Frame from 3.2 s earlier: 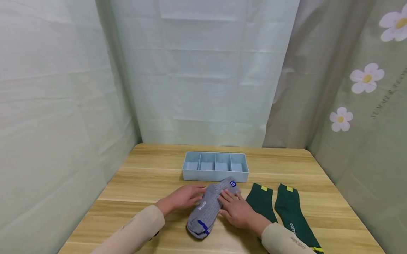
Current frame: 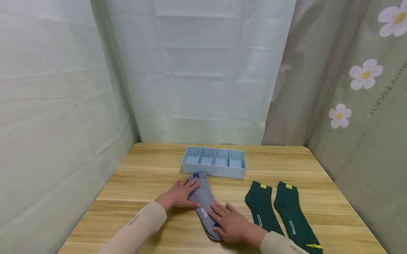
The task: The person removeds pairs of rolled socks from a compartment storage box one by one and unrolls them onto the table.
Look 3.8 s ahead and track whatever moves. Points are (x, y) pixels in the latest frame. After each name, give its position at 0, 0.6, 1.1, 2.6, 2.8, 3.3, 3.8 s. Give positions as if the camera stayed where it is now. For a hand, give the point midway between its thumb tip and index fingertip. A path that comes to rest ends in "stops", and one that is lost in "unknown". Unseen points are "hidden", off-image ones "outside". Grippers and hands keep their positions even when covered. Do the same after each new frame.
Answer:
gray sock with blue stripe: (206, 205) (204, 209) (204, 209) (197, 207) (198, 207) (196, 207) (177, 208)
left hand: (193, 195) (185, 196) (183, 201) (171, 200) (173, 201) (171, 202) (156, 200)
right hand: (203, 221) (211, 209) (209, 211) stops

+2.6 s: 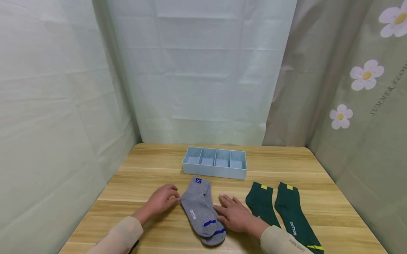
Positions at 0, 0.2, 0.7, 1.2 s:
gray sock with blue stripe: (198, 207) (198, 207) (197, 208) (177, 208)
left hand: (172, 200) (173, 201) (172, 202) (157, 200)

